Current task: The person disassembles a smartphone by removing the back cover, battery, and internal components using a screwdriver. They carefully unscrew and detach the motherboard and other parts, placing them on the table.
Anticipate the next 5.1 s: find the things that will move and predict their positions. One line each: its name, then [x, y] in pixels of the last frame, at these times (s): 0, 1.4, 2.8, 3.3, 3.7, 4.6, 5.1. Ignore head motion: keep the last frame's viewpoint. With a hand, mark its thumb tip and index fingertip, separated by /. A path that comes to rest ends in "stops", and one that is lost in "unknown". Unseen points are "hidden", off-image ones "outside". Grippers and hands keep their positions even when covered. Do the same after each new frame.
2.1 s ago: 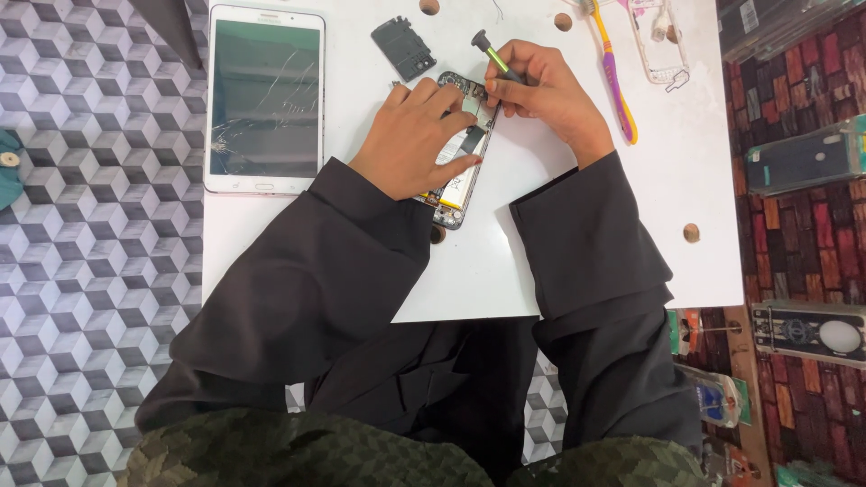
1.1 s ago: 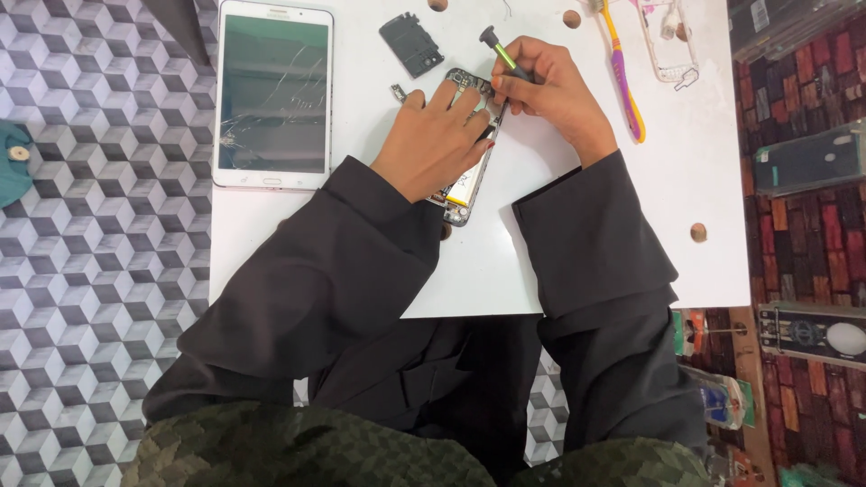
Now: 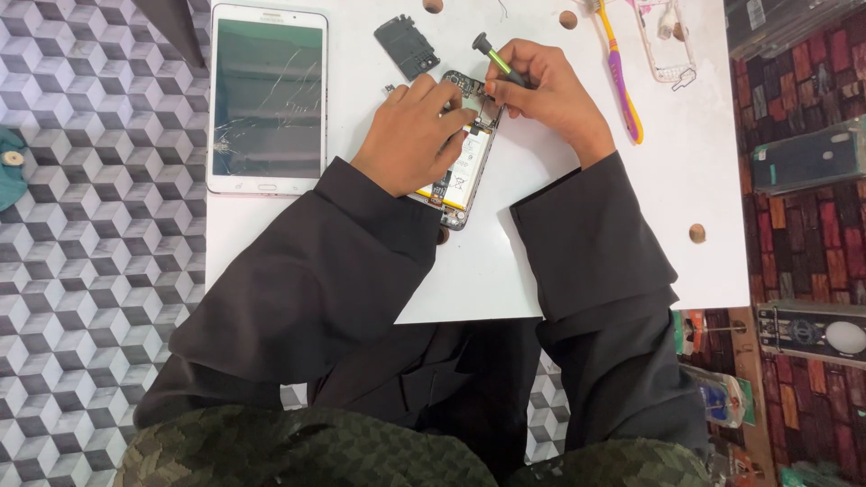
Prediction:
left hand: [462, 136]/[472, 118] [461, 137]/[465, 120] [475, 159]/[460, 123] [472, 150]/[464, 124] [470, 149]/[474, 123] [472, 154]/[461, 113] [475, 158]/[464, 118]

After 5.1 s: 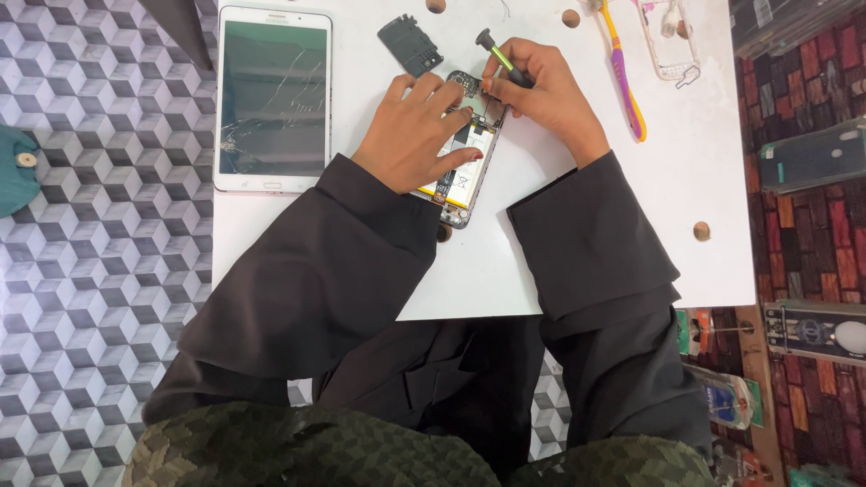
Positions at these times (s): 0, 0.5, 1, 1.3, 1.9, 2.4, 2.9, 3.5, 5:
green and black screwdriver: [509, 66] [510, 67] [510, 68] [509, 69] [510, 68] [511, 68] [512, 66] [511, 67] [505, 86]
left hand: [477, 156]/[465, 117] [476, 155]/[469, 120] [478, 148]/[469, 118] [474, 149]/[463, 115] [471, 142]/[452, 110] [478, 154]/[450, 130] [480, 158]/[457, 127] [475, 146]/[453, 132] [472, 134]/[464, 107]
right hand: [485, 82]/[489, 79] [483, 83]/[489, 80] [483, 83]/[490, 80] [486, 84]/[490, 79] [486, 84]/[490, 80] [485, 83]/[490, 80] [486, 83]/[491, 79] [485, 82]/[491, 78] [484, 119]/[484, 97]

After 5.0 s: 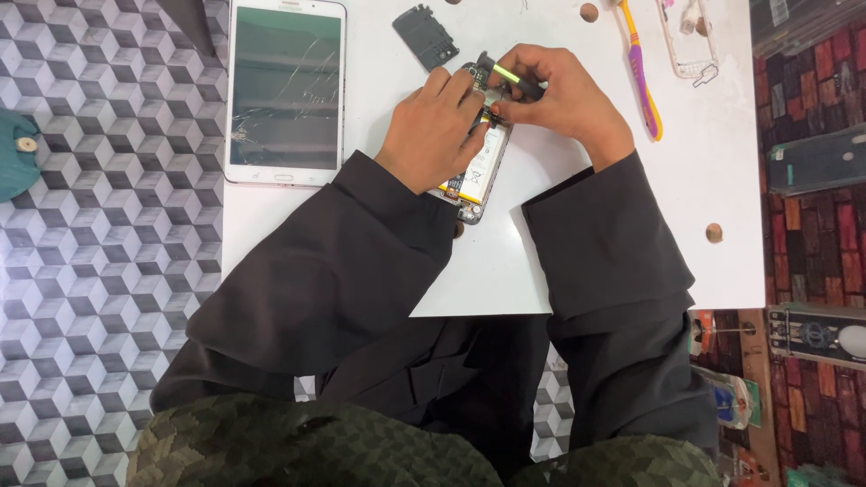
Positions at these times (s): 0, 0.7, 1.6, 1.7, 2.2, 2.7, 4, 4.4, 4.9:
green and black screwdriver: [517, 80] [525, 70] [467, 146] [477, 138] [489, 136] [516, 119] [592, 29] [548, 57] [543, 58]
opened smartphone chassis: [471, 143] [469, 145] [474, 145] [474, 150] [477, 152] [491, 150] [483, 135] [462, 138] [444, 144]
phone motherboard: [487, 96] [487, 96] [491, 85] [491, 85] [502, 91] hidden [498, 151] stops
left hand: [483, 128]/[476, 101] [471, 106]/[461, 92] [429, 68]/[415, 75] [430, 69]/[416, 77] [425, 83]/[410, 77] [442, 87]/[423, 89] [451, 115]/[479, 98] [498, 187]/[502, 135] [497, 185]/[497, 136]
right hand: [495, 113]/[495, 90] [515, 73]/[512, 59] [443, 177]/[444, 154] [450, 168]/[453, 147] [502, 208]/[445, 129] [518, 184]/[483, 111] [576, 5]/[561, 68] [552, 15]/[528, 81] [551, 20]/[526, 81]

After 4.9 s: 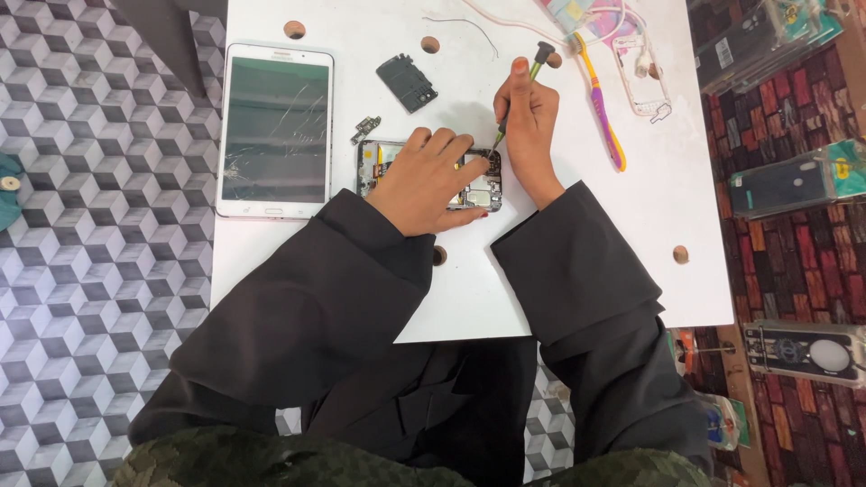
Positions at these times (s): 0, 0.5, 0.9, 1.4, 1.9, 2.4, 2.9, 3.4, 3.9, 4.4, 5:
green and black screwdriver: [518, 99] [507, 114] [507, 110] [509, 110] [520, 103] [524, 98] [527, 103] [525, 101] [521, 106] [523, 96] [518, 107]
left hand: [481, 213]/[479, 168] [483, 211]/[479, 164] [483, 211]/[482, 165] [483, 211]/[484, 167] [482, 212]/[490, 172] [481, 211]/[482, 158] [481, 211]/[479, 164] [481, 211]/[478, 165] [481, 211]/[478, 167] [482, 210]/[482, 164] [484, 213]/[487, 143]
right hand: [523, 67]/[503, 118] [517, 70]/[497, 133] [517, 67]/[497, 131] [523, 63]/[499, 127] [536, 53]/[509, 116] [539, 58]/[512, 113] [538, 62]/[514, 114] [534, 72]/[513, 112] [520, 78]/[507, 113] [539, 55]/[509, 103] [508, 78]/[503, 110]

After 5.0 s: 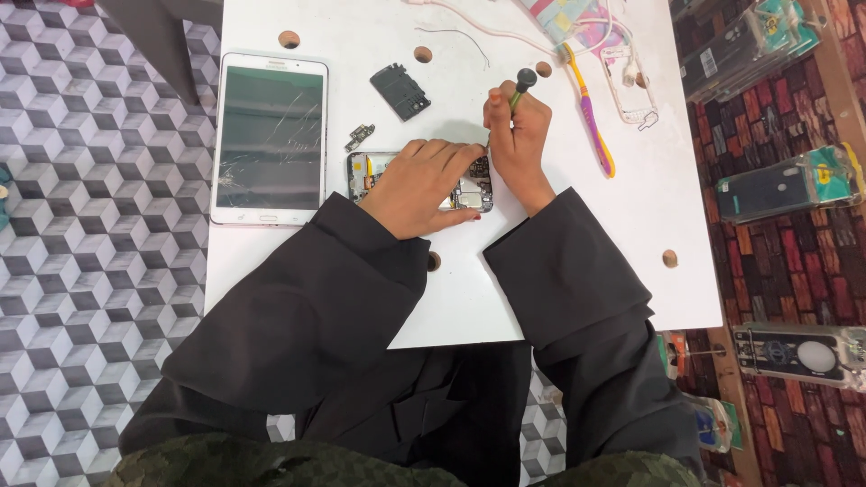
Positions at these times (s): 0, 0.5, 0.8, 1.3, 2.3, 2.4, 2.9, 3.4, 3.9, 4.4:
green and black screwdriver: [507, 115] [508, 112] [513, 105] [521, 106] [448, 146] [450, 142] [449, 141] [447, 139] [477, 143] [490, 136]
phone motherboard: [472, 185] [472, 185] [476, 184] [471, 162] [426, 102] [426, 102] [425, 102] [425, 100] [425, 109] [431, 113]
left hand: [476, 219]/[479, 151] [476, 217]/[480, 150] [477, 219]/[482, 150] [471, 167]/[475, 152] [430, 117]/[434, 73] [432, 117]/[435, 74] [432, 116]/[433, 72] [431, 115]/[433, 75] [429, 122]/[434, 79] [428, 131]/[435, 88]
right hand: [498, 88]/[493, 118] [504, 85]/[498, 120] [521, 67]/[500, 120] [542, 62]/[514, 111] [437, 140]/[441, 122] [437, 136]/[441, 118] [437, 135]/[439, 118] [436, 133]/[439, 117] [455, 122]/[466, 110] [461, 111]/[462, 108]

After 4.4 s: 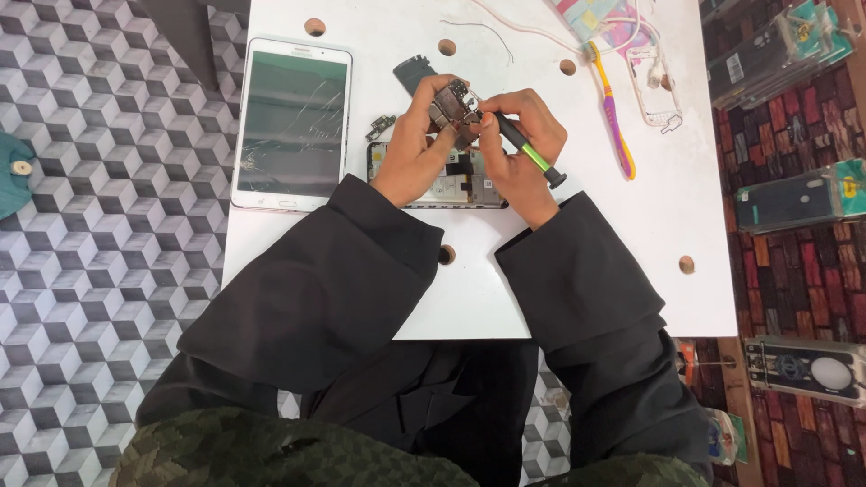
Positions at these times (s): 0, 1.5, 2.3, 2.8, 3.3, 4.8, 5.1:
green and black screwdriver: [514, 135] [509, 146] [545, 136] [541, 120] [521, 133] [499, 141] [485, 154]
phone motherboard: [455, 110] [460, 109] [467, 115] [446, 98] [446, 92] [451, 104] [450, 104]
left hand: [451, 128]/[460, 85] [453, 130]/[462, 86] [458, 132]/[469, 90] [447, 107]/[443, 66] [448, 101]/[441, 73] [449, 122]/[464, 85] [450, 119]/[463, 85]
right hand: [487, 109]/[487, 106] [487, 116]/[488, 113] [524, 96]/[522, 94] [532, 85]/[520, 117] [491, 110]/[501, 100] [469, 122]/[480, 115] [468, 127]/[475, 123]

